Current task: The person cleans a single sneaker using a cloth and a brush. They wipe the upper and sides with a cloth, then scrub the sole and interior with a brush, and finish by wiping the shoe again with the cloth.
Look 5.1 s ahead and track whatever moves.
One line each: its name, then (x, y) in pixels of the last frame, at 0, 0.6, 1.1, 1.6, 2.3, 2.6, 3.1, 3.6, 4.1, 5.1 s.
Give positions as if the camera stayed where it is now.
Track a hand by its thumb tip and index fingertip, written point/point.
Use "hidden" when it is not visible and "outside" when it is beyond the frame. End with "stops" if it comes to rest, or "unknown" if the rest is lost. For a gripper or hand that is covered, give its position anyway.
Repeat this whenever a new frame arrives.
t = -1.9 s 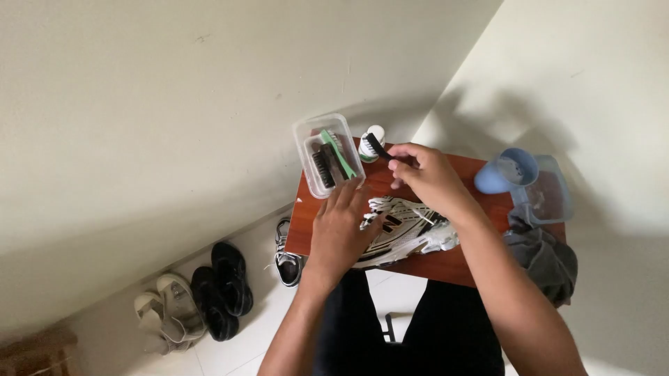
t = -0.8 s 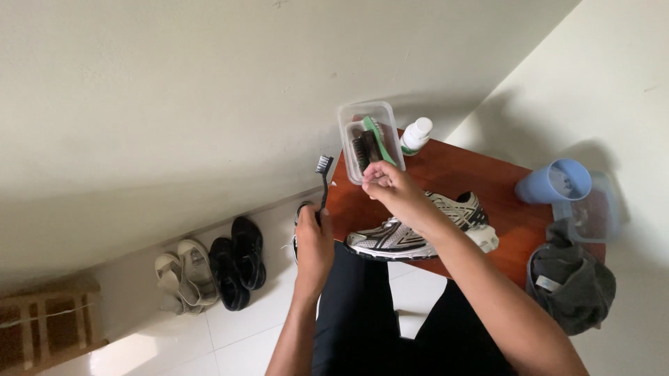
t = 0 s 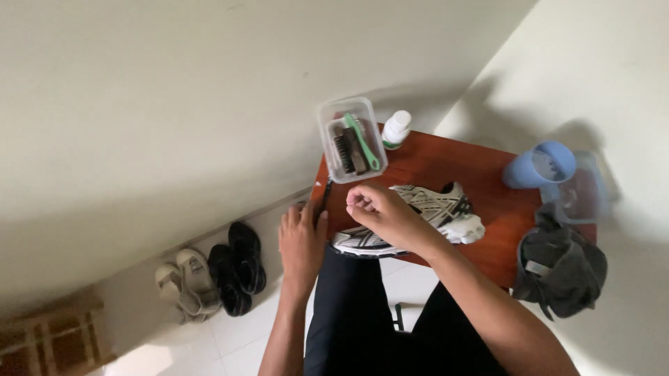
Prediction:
dark gray cloth: (560, 265) (560, 265) (571, 256) (604, 252) (568, 254) (555, 254) (552, 251) (533, 246) (519, 236) (553, 248)
left hand: (327, 215)/(314, 205) (500, 244)/(501, 223) (560, 280)/(554, 259) (601, 216)/(599, 238) (429, 250)/(411, 205) (415, 258)/(408, 209) (409, 258)/(407, 210) (407, 256)/(406, 210) (413, 256)/(407, 209) (545, 260)/(542, 250)
right hand: (345, 211)/(348, 208) (588, 254)/(580, 237) (568, 272)/(569, 258) (548, 257)/(608, 220) (536, 215)/(527, 203) (504, 213)/(488, 212) (482, 224)/(477, 212) (456, 237)/(454, 225) (547, 228)/(523, 219) (606, 267)/(603, 281)

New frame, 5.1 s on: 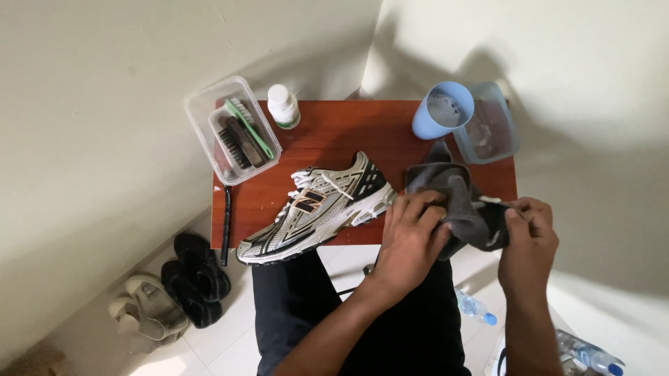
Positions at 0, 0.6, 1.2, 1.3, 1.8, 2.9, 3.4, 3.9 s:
dark gray cloth: (460, 207) (445, 200) (433, 204) (431, 202) (422, 210) (417, 204) (452, 199) (438, 199)
left hand: (449, 225)/(445, 215) (457, 217)/(452, 195) (422, 221)/(423, 208) (423, 226)/(421, 206) (379, 209)/(370, 198) (385, 234)/(378, 223) (420, 203)/(422, 188) (425, 216)/(427, 203)
right hand: (513, 214)/(511, 230) (471, 199)/(468, 215) (434, 217)/(426, 214) (430, 218)/(418, 211) (418, 199)/(407, 198) (453, 164)/(457, 166) (513, 175)/(522, 172) (428, 218)/(426, 199)

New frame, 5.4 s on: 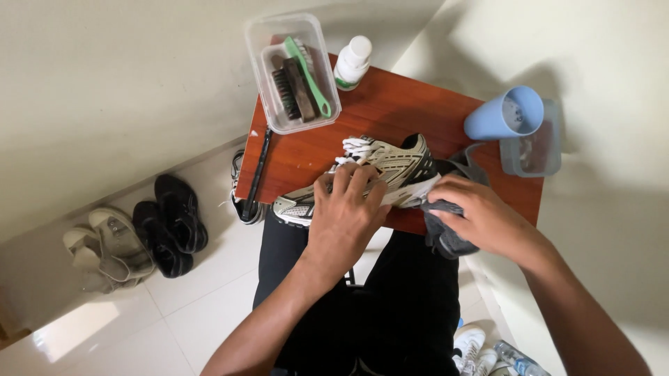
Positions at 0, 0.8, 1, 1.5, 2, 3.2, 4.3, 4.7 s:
dark gray cloth: (455, 207) (459, 193) (445, 200) (448, 197) (445, 207) (530, 224) (499, 216) (499, 216)
left hand: (383, 207)/(381, 189) (383, 204)/(381, 182) (384, 205)/(380, 181) (384, 202)/(379, 181) (387, 205)/(382, 187) (451, 236)/(471, 216) (428, 248)/(433, 219) (316, 222)/(314, 207)
right hand: (437, 211)/(430, 202) (427, 213)/(426, 206) (438, 189)/(446, 186) (435, 183)/(441, 176) (447, 186)/(452, 178) (640, 219)/(623, 226) (516, 220)/(531, 205) (398, 195)/(398, 182)

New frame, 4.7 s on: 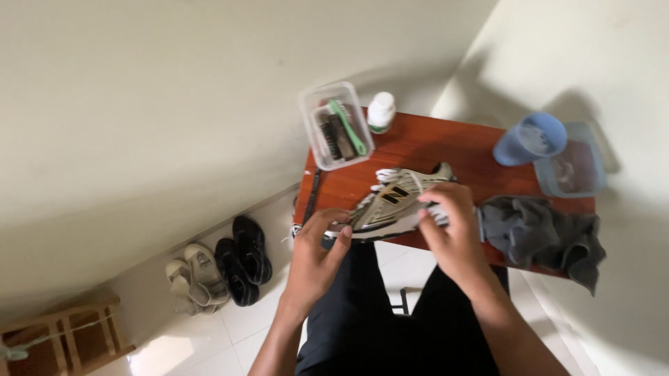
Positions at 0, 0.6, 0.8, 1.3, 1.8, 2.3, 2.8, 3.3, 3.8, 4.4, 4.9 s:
black long-handled brush: (311, 201) (308, 196) (299, 201) (383, 218) (602, 194) (601, 174) (587, 171) (586, 185) (568, 151) (567, 195) (583, 184)
white and black sneaker: (398, 205) (398, 205) (398, 205) (398, 205) (398, 205) (398, 205) (398, 205) (398, 205) (398, 205) (400, 204) (455, 184)
left hand: (348, 227)/(348, 217) (309, 224)/(298, 213) (292, 221)/(290, 219) (389, 252)/(391, 224) (541, 266)/(533, 242) (589, 199)/(597, 177) (574, 198)/(574, 181) (585, 209)/(587, 191) (523, 180)/(522, 167) (463, 164)/(438, 172) (481, 142)/(463, 153)
right hand: (420, 210)/(419, 198) (309, 220)/(314, 211) (313, 220)/(318, 210) (380, 239)/(367, 229) (604, 214)/(607, 195) (606, 192)/(610, 187) (588, 194)/(599, 172) (592, 199)/(584, 193) (582, 154)/(583, 153) (583, 178)/(566, 188) (549, 179)/(591, 188)

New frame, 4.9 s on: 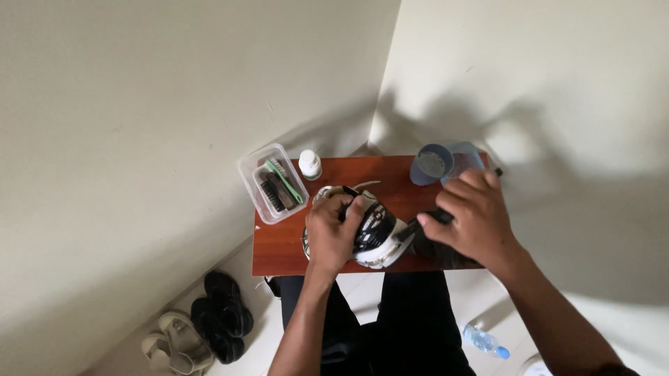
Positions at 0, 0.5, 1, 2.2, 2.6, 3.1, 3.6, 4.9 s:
black long-handled brush: (443, 214) (431, 207) (426, 202) (426, 174) (396, 198) (398, 188) (387, 187) (408, 166)
white and black sneaker: (361, 230) (356, 225) (359, 229) (349, 234) (340, 236) (335, 232) (332, 238) (338, 221)
left hand: (366, 197)/(360, 205) (351, 196)/(353, 210) (349, 203)/(351, 222) (359, 250)/(333, 214) (353, 250)/(327, 217) (343, 250)/(318, 216) (346, 253)/(323, 220) (354, 232)/(329, 202)
right hand: (419, 216)/(451, 215) (407, 210)/(438, 210) (391, 225)/(423, 228) (391, 177)/(427, 188) (364, 221)/(398, 229) (374, 207)/(404, 213) (363, 205)/(390, 209) (376, 181)/(401, 192)

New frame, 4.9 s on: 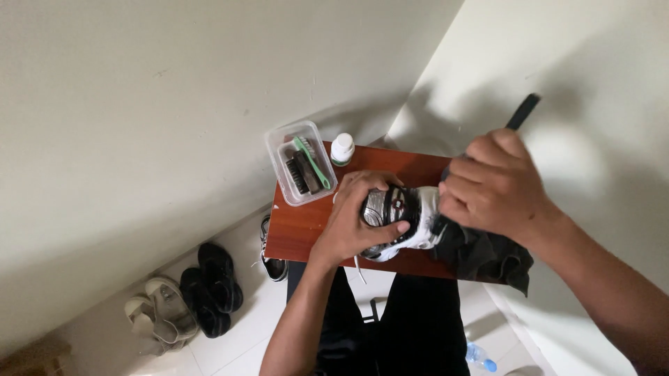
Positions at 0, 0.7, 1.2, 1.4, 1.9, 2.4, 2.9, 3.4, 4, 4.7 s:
black long-handled brush: (483, 167) (436, 194) (444, 201) (464, 172) (464, 171) (466, 191) (498, 183) (472, 207) (474, 204) (491, 183)
white and black sneaker: (399, 216) (391, 241) (393, 245) (395, 244) (396, 235) stops
left hand: (411, 230)/(386, 193) (398, 266)/(378, 225) (399, 271)/(379, 230) (401, 268)/(378, 229) (401, 254)/(379, 216) (403, 253)/(381, 214) (393, 251)/(375, 210) (397, 252)/(379, 210) (389, 243)/(384, 210) (395, 243)/(381, 209)
right hand: (444, 179)/(468, 194) (414, 202)/(429, 214) (418, 215)/(441, 226) (430, 177)/(461, 200) (421, 202)/(451, 200) (429, 218)/(455, 222) (460, 171)/(491, 212) (444, 215)/(460, 241) (441, 223)/(457, 234) (456, 188)/(479, 207)

